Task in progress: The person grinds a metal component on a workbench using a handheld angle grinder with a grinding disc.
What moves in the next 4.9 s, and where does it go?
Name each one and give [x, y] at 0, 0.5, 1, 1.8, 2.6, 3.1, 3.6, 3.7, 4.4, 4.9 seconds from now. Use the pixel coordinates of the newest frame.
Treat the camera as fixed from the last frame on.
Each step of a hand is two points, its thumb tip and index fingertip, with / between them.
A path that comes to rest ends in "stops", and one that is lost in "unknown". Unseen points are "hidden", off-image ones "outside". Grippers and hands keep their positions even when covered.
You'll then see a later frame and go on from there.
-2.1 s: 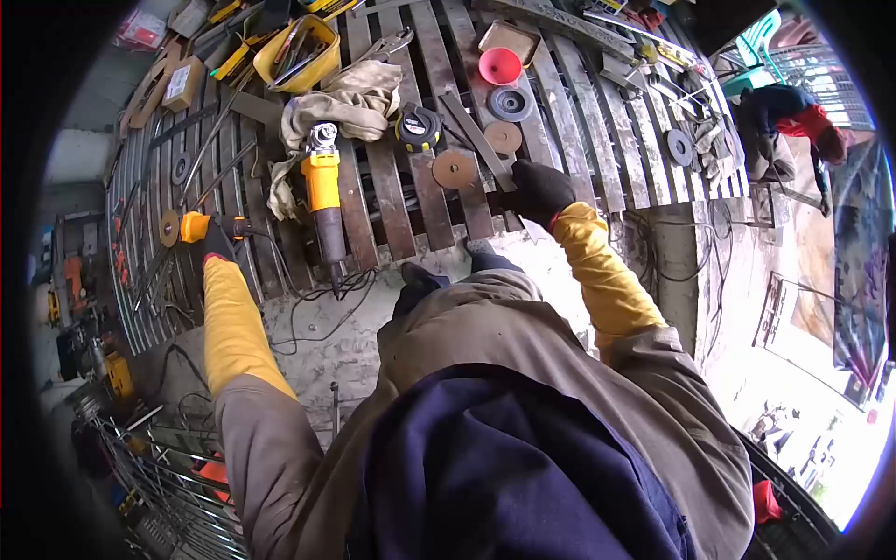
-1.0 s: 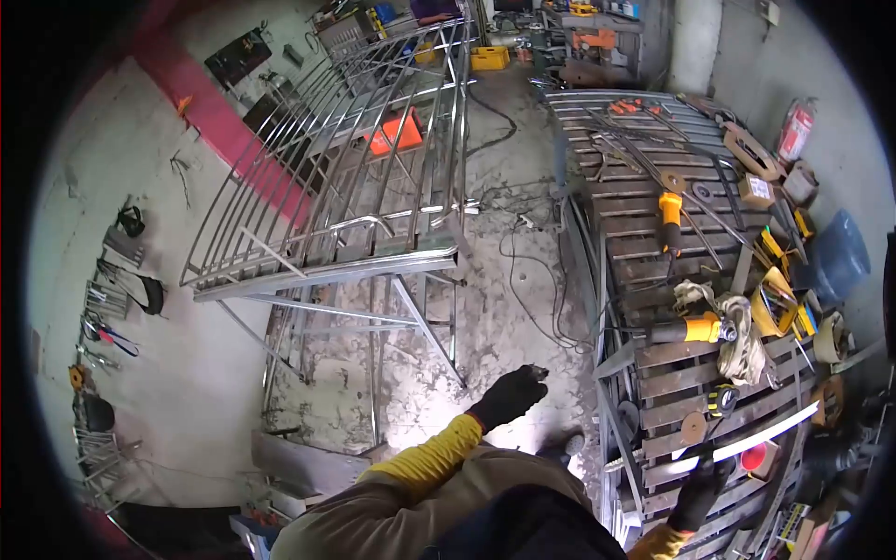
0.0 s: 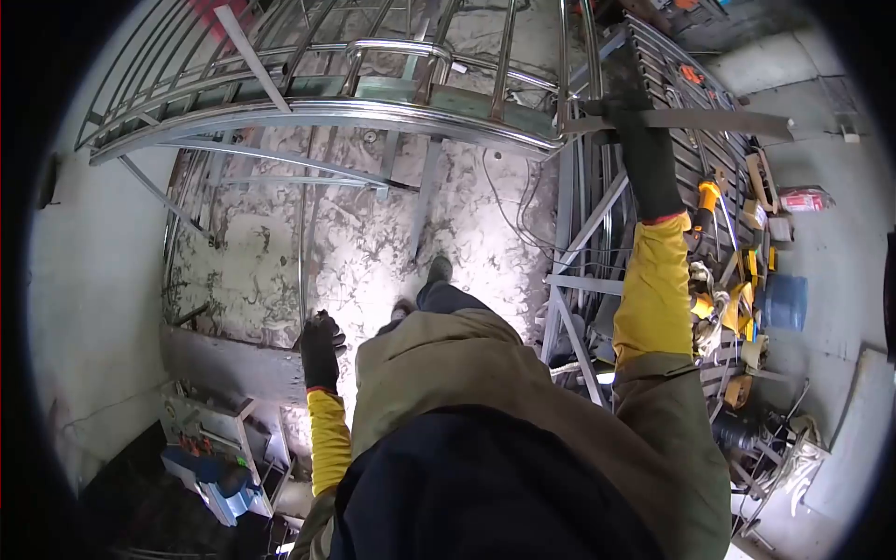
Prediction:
flat metal strip: [678, 120] [633, 96] [631, 96] [633, 100] [627, 89] [684, 310] [663, 409] [657, 404] [654, 399] [650, 392]
yellow angle grinder without disc: [703, 305] [703, 305] [703, 305] [703, 305] [703, 305] [703, 305] [703, 305] [703, 305] [696, 304] [692, 348]
left hand: [326, 320]/[330, 323] [322, 277]/[325, 277] [301, 235]/[306, 234] [305, 225]/[310, 227] [311, 227]/[314, 228] [345, 232]/[345, 240] [600, 313]/[597, 298] [642, 313]/[638, 298] [684, 307]/[694, 289] [676, 342]/[679, 331]
right hand: [618, 109]/[607, 96] [598, 92]/[589, 91] [596, 97]/[590, 97] [599, 102]/[595, 99] [590, 92]/[584, 92] [700, 320]/[691, 312] [662, 403]/[659, 397] [652, 396]/[650, 392] [654, 393]/[644, 399] [693, 342]/[678, 324]

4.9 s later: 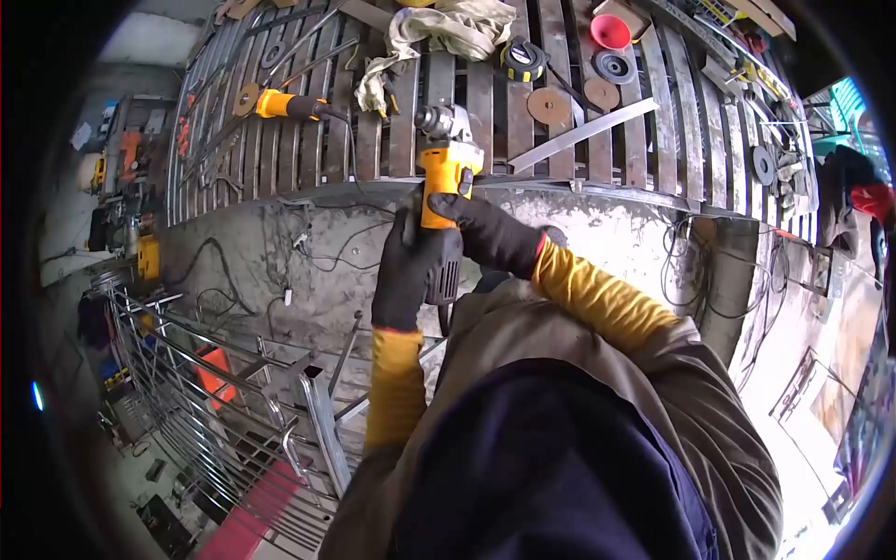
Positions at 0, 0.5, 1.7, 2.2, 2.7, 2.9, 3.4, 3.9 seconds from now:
yellow angle grinder with disc: [281, 105] [281, 105] [281, 105] [281, 105] [281, 105] [271, 106] [251, 132] [326, 202]
yellow angle grinder without disc: [447, 193] [447, 217] [200, 237] [220, 172] [312, 30] [293, 40] [310, 34] [288, 42]
left hand: [441, 230]/[432, 199] [463, 313]/[451, 286] [231, 246]/[228, 241] [268, 184]/[273, 176] [290, 91]/[277, 108] [286, 90]/[281, 115] [258, 124]/[259, 122] [336, 221]/[327, 201]
right hand: [431, 203]/[417, 213] [438, 223]/[428, 224] [518, 176]/[500, 164] [365, 139]/[372, 138] [349, 43]/[356, 45] [329, 53]/[337, 36] [343, 30]/[336, 12] [361, 181]/[358, 189]

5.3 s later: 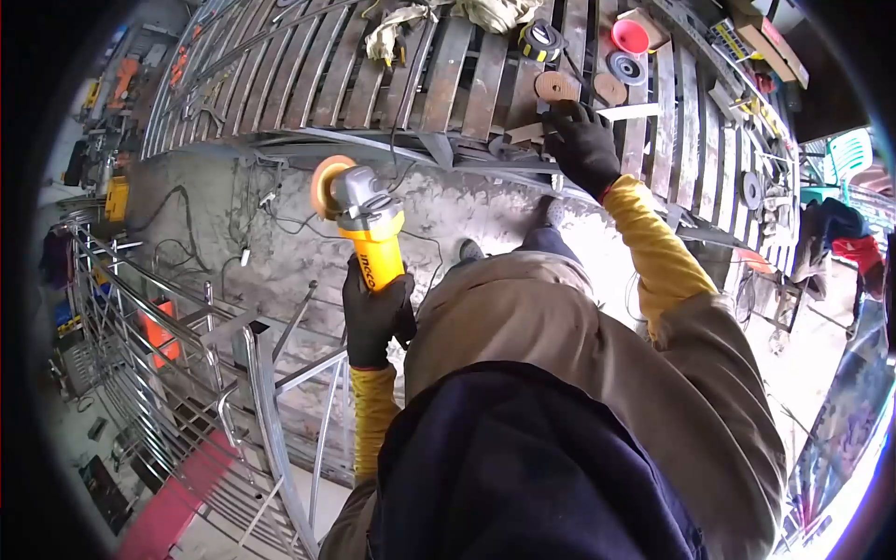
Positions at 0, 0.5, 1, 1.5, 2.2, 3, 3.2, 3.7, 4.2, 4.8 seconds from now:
yellow angle grinder with disc: [375, 249] [448, 254] [469, 250] [481, 260] stops
left hand: [407, 275]/[389, 260] [470, 275]/[448, 252] [491, 266]/[466, 254] [503, 265]/[474, 240] [502, 269]/[479, 257] [505, 271]/[481, 247] [505, 272]/[480, 250] [511, 267]/[487, 261] stops
right hand: [553, 137]/[549, 116] [536, 158]/[542, 131] [532, 172]/[538, 135] [534, 185]/[529, 150] [533, 185]/[534, 151] stops

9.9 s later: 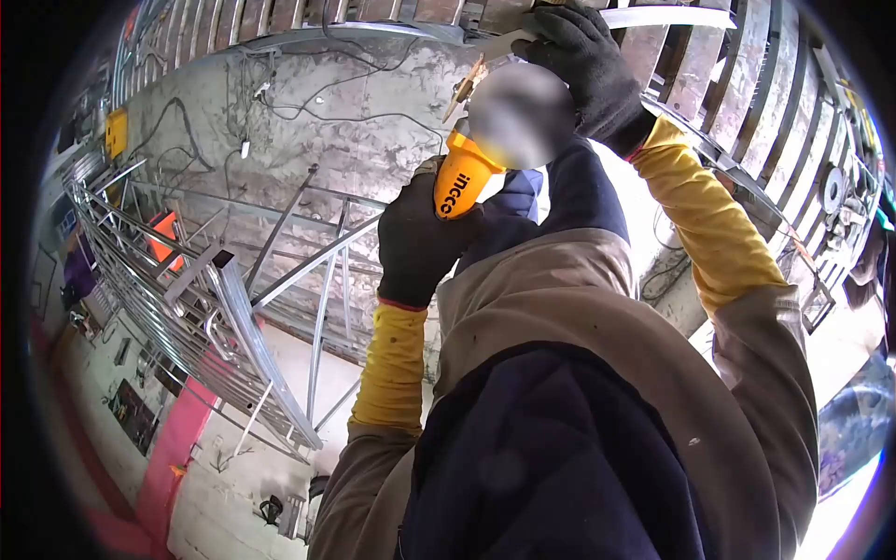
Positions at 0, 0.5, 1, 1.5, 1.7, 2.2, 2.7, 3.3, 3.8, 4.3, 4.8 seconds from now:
flat metal strip: [612, 18] [614, 16] [623, 20] [635, 22] [634, 29] [629, 35] [627, 37] [624, 33] [628, 34] stops
yellow angle grinder with disc: [466, 172] [465, 172] [446, 178] [429, 194] [427, 195] [447, 184] [463, 170] [459, 169] [467, 168] [472, 169] [474, 171]
left hand: [476, 206]/[447, 182] [478, 210]/[446, 181] [466, 212]/[430, 177] [448, 233]/[412, 198] [445, 232]/[410, 199] [455, 221]/[428, 183] [469, 205]/[443, 164] [464, 207]/[434, 179] [474, 210]/[445, 170] [479, 210]/[449, 168] [483, 208]/[451, 193]
right hand: [518, 97]/[528, 43] [519, 99]/[527, 45] [539, 48]/[518, 21] [540, 29]/[522, 9] [544, 36]/[534, 24] [538, 66]/[537, 40] [531, 83]/[534, 44] [526, 100]/[537, 55] [533, 92]/[531, 47] stops

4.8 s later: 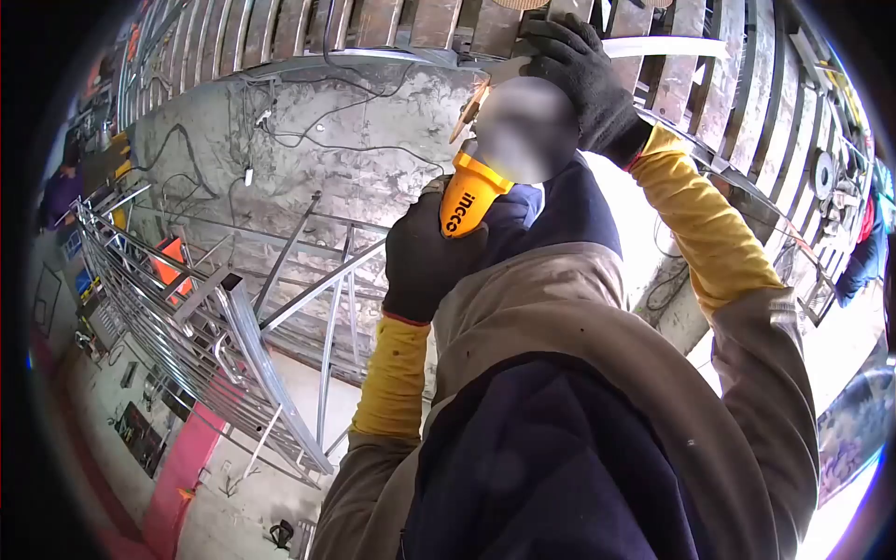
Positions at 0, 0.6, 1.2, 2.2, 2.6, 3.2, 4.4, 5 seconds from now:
yellow angle grinder with disc: [470, 190] [475, 190] [482, 191] [482, 191] [489, 190] [484, 190] [464, 190] [460, 188]
left hand: [480, 226]/[449, 213] [488, 225]/[455, 211] [496, 225]/[463, 212] [497, 225]/[463, 212] [504, 222]/[470, 211] [497, 225]/[463, 209] [474, 228]/[440, 203] [468, 228]/[438, 200]

